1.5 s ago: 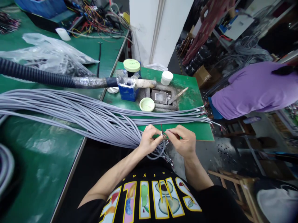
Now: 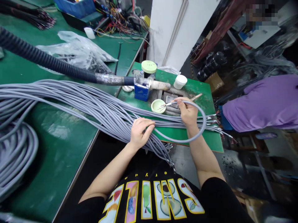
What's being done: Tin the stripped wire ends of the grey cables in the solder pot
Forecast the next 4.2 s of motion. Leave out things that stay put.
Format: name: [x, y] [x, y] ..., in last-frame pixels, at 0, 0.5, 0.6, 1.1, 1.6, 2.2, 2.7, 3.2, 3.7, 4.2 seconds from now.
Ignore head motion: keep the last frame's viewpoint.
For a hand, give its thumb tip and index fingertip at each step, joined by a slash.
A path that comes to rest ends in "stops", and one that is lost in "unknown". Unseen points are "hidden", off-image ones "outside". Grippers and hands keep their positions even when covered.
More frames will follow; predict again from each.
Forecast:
grey cable with stripped ends: [200, 110] [190, 106] [189, 106] [188, 107] [188, 105] [206, 94] [200, 94] [202, 97] [168, 159] [168, 161]
left hand: [154, 127]/[156, 125] [152, 127]/[154, 126] [152, 127]/[154, 126] [152, 127]/[154, 126] [152, 127]/[154, 126] [150, 127]/[151, 121] [150, 127]/[152, 123] [150, 127]/[152, 123] [164, 134]/[164, 148] [164, 138]/[167, 142]
right hand: [179, 101]/[174, 101] [164, 97]/[162, 101] [164, 97]/[161, 101] [163, 99]/[160, 102] [163, 97]/[161, 101] [185, 84]/[182, 88] [181, 86]/[179, 91] [183, 89]/[179, 92] [170, 148]/[163, 151] [168, 156]/[162, 157]

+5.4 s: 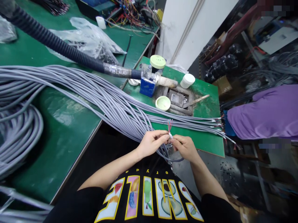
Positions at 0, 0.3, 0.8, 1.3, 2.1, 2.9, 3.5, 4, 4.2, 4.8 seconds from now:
grey cable with stripped ends: [177, 159] [177, 160] [175, 158] [170, 145] [168, 145] [169, 144] [183, 159] [184, 155] [189, 145] [185, 132]
left hand: [170, 135]/[171, 138] [170, 135]/[169, 138] [162, 130]/[161, 130] [161, 128]/[160, 128] [162, 127]/[160, 128] [161, 127]/[160, 129] [165, 131]/[162, 131] [165, 127]/[161, 128] [162, 129]/[162, 126] [161, 132]/[163, 132]
right hand: [170, 139]/[169, 146] [168, 141]/[168, 147] [167, 139]/[171, 149] [164, 141]/[169, 149] [162, 140]/[165, 147] [164, 139]/[167, 147] [166, 138]/[165, 143] [167, 126]/[168, 130] [171, 111]/[174, 118] [164, 104]/[164, 105]

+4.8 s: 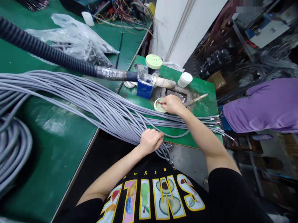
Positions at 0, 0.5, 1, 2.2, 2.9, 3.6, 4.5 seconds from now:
grey cable with stripped ends: hidden hidden hidden [173, 162] [198, 139] [190, 152] [186, 147]
left hand: [162, 136]/[163, 135] [162, 136]/[163, 136] [162, 136]/[163, 136] [173, 132]/[173, 130] [187, 140]/[180, 141] [190, 150]/[186, 153] [180, 137]/[178, 134]
right hand: [162, 106]/[162, 107] [177, 99]/[178, 100] [178, 99]/[178, 100] [178, 163]/[176, 167] [212, 137]/[206, 134] [193, 155]/[185, 156] [184, 143]/[178, 147]

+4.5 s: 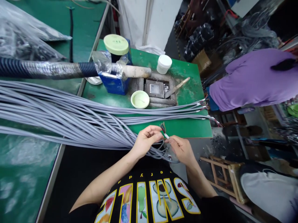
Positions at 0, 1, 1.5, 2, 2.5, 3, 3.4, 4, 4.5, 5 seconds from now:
grey cable with stripped ends: [171, 142] [178, 163] [178, 163] [179, 160] [182, 159] [183, 159] [183, 159] [182, 159] [181, 154] [172, 127]
left hand: [163, 134]/[162, 130] [164, 128]/[161, 130] [166, 131]/[163, 132] [164, 129]/[161, 129] [168, 129]/[166, 130] [172, 133]/[168, 132] [172, 134]/[168, 132] [173, 134]/[168, 133] [159, 128]/[156, 126] [143, 129]/[145, 128]
right hand: [170, 139]/[165, 144] [169, 139]/[165, 147] [169, 140]/[166, 148] [170, 139]/[164, 141] [173, 135]/[169, 136] [173, 138]/[169, 138] [172, 138]/[169, 138] [169, 137]/[167, 128] [165, 125]/[167, 130] [143, 99]/[148, 103]

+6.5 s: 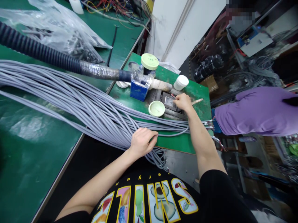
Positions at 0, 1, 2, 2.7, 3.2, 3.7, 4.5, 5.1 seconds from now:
grey cable with stripped ends: [182, 132] [198, 150] [178, 138] [185, 131] [185, 132] [193, 157] [188, 169] [179, 163]
left hand: [156, 136]/[158, 136] [156, 135]/[157, 135] [156, 135]/[158, 135] [156, 136]/[158, 136] [156, 135]/[158, 135] [164, 133]/[161, 127] [170, 137]/[168, 136] [179, 146]/[179, 146]
right hand: [174, 101]/[175, 103] [187, 119]/[191, 127] [156, 109]/[158, 110] [175, 101]/[176, 103] [175, 100]/[177, 103] [169, 122]/[176, 129] [177, 144]/[170, 146] [183, 142]/[179, 142]

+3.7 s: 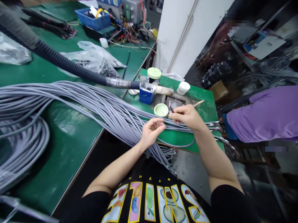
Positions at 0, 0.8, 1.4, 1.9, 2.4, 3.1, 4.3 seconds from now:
grey cable with stripped ends: [190, 144] [186, 154] [179, 151] [174, 158] [171, 155] [174, 152] [172, 153]
left hand: [165, 126]/[163, 122] [170, 127]/[168, 127] [177, 135]/[179, 137] [177, 142]/[178, 146] [172, 141]/[172, 144] [170, 138]/[169, 143] [168, 132]/[169, 134]
right hand: [168, 115]/[175, 122] [176, 133]/[171, 136] [181, 132]/[179, 134] [175, 124]/[175, 132] unknown

